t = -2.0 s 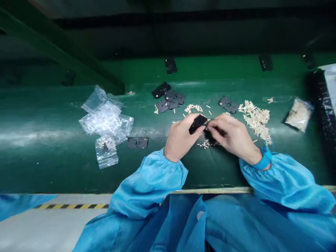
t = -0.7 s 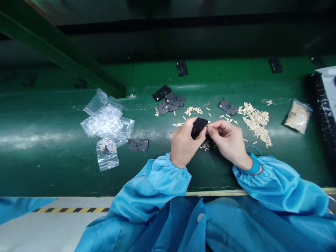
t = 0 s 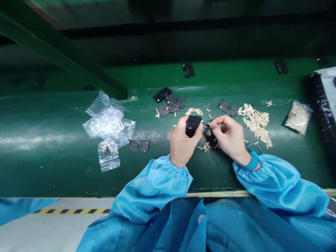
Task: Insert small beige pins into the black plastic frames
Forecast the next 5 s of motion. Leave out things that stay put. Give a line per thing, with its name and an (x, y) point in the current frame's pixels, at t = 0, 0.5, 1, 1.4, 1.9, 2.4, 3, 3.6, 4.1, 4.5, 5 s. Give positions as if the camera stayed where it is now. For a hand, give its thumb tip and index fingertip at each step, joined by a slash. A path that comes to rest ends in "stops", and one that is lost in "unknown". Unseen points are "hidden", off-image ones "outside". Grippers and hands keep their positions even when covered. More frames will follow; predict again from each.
black plastic frame: (193, 125) (201, 128) (198, 126) (193, 122) (192, 122) (200, 122) stops
left hand: (201, 126)/(194, 119) (202, 130)/(203, 121) (205, 128)/(202, 122) (203, 125)/(198, 126) (195, 118)/(197, 120) (203, 124)/(201, 120) stops
right hand: (212, 125)/(212, 127) (206, 126)/(206, 131) (210, 127)/(210, 132) (207, 127)/(208, 128) (210, 130)/(211, 130) (209, 134)/(213, 136) stops

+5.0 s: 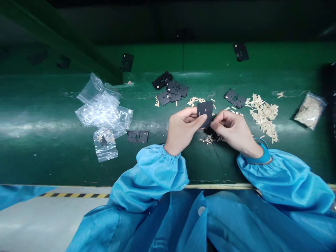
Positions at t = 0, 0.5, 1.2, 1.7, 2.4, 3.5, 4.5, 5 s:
black plastic frame: (205, 113) (202, 111) (207, 112) (210, 114) (209, 113) (215, 116) (216, 117) (212, 115)
left hand: (208, 116)/(206, 113) (207, 113)/(203, 110) (209, 114)/(204, 111) (210, 116)/(206, 114) (210, 115)/(207, 115) (213, 119)/(208, 119) (213, 119)/(209, 119) (211, 117)/(206, 118)
right hand: (210, 126)/(216, 127) (214, 120)/(220, 129) (214, 123)/(216, 127) (214, 126)/(219, 131) (213, 130)/(216, 128) (217, 132)/(220, 133) (219, 127)/(220, 132) (216, 131)/(219, 130)

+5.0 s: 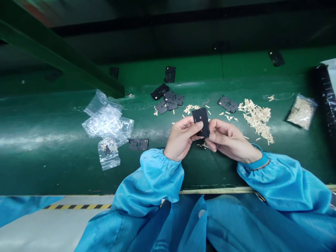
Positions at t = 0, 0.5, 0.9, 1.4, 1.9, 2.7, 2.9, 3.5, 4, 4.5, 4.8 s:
black plastic frame: (201, 122) (200, 121) (196, 121) (201, 100) (235, 57) stops
black plastic frame: (222, 47) (222, 47) (222, 47) (222, 47) (242, 41) (204, 116) (201, 121) (193, 120) (195, 125) (201, 127) (196, 127)
left hand: (204, 123)/(200, 124) (203, 122)/(200, 123) (202, 120)/(199, 119) (198, 116)/(196, 111) (194, 114)/(198, 113) (194, 114)/(195, 108) (196, 116)/(198, 114) (197, 118)/(191, 106) (197, 123)/(201, 118) (207, 129)/(207, 131) (206, 128)/(206, 130)
right hand: (209, 136)/(212, 135) (210, 135)/(212, 134) (205, 130)/(210, 129) (206, 105)/(210, 108) (237, 49)/(237, 45) (208, 109)/(207, 119) (219, 119)/(220, 125) (209, 142)/(206, 140) (215, 136)/(216, 139) (214, 132)/(216, 136) (212, 140)/(217, 141)

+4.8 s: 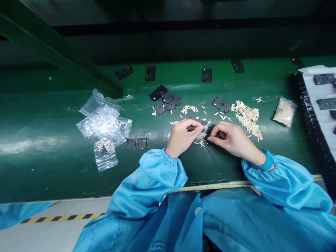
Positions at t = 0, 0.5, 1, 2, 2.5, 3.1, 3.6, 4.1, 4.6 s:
black plastic frame: (194, 125) (192, 123) (194, 122) (184, 116) (193, 119) (194, 121) (192, 118) (194, 119) (197, 120)
left hand: (202, 127)/(202, 129) (199, 124)/(200, 126) (199, 127)/(203, 126) (189, 119)/(194, 121) (199, 126)/(201, 127) (199, 127)/(203, 126) (195, 124)/(200, 124) (199, 125)/(204, 122) (200, 127)/(205, 125)
right hand: (208, 138)/(213, 139) (203, 126)/(204, 128) (205, 127)/(204, 129) (209, 127)/(208, 128) (208, 127)/(207, 123) (206, 128)/(205, 130) (208, 127)/(208, 130) (209, 126)/(209, 128) (206, 128)/(205, 131)

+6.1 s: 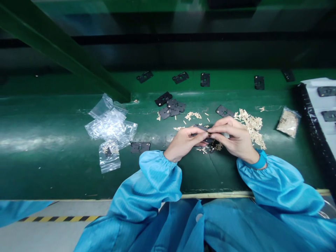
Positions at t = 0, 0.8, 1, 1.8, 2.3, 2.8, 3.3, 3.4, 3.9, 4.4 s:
black plastic frame: (203, 130) (205, 130) (204, 130) (189, 122) (189, 122) (194, 124) (194, 124) (193, 124) (192, 125) (191, 127)
black plastic frame: (205, 80) (205, 80) (205, 80) (205, 80) (221, 79) (312, 85) hidden hidden hidden hidden
left hand: (210, 135)/(209, 136) (211, 136)/(206, 138) (209, 136)/(205, 137) (196, 128)/(197, 123) (194, 123)/(198, 122) (199, 126)/(202, 125) (199, 125)/(202, 125) (198, 125)/(201, 123) (195, 122)/(192, 120) (195, 124)/(194, 119)
right hand: (212, 135)/(208, 132) (210, 137)/(209, 126) (211, 136)/(209, 124) (227, 109)/(227, 107) (224, 82)/(230, 66) (319, 88)/outside (284, 94)/(298, 75) (255, 99)/(263, 81) (210, 120)/(211, 120) (206, 129)/(210, 129)

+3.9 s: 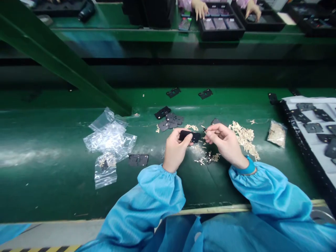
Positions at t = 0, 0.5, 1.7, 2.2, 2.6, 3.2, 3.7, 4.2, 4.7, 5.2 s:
black plastic frame: (205, 94) (205, 94) (205, 94) (205, 94) (205, 94) (224, 94) (200, 119) stops
black plastic frame: (173, 92) (173, 92) (173, 92) (173, 92) (173, 92) (173, 92) (173, 92) (198, 95) (203, 98) (198, 117)
right hand: (206, 132)/(207, 133) (203, 140)/(206, 141) (203, 149)/(205, 149) (203, 150)/(204, 149) (211, 131)/(211, 129) (220, 97)/(229, 83) (208, 103)/(211, 91) (202, 96)/(201, 81) (205, 96)/(200, 79) (201, 124)/(201, 115)

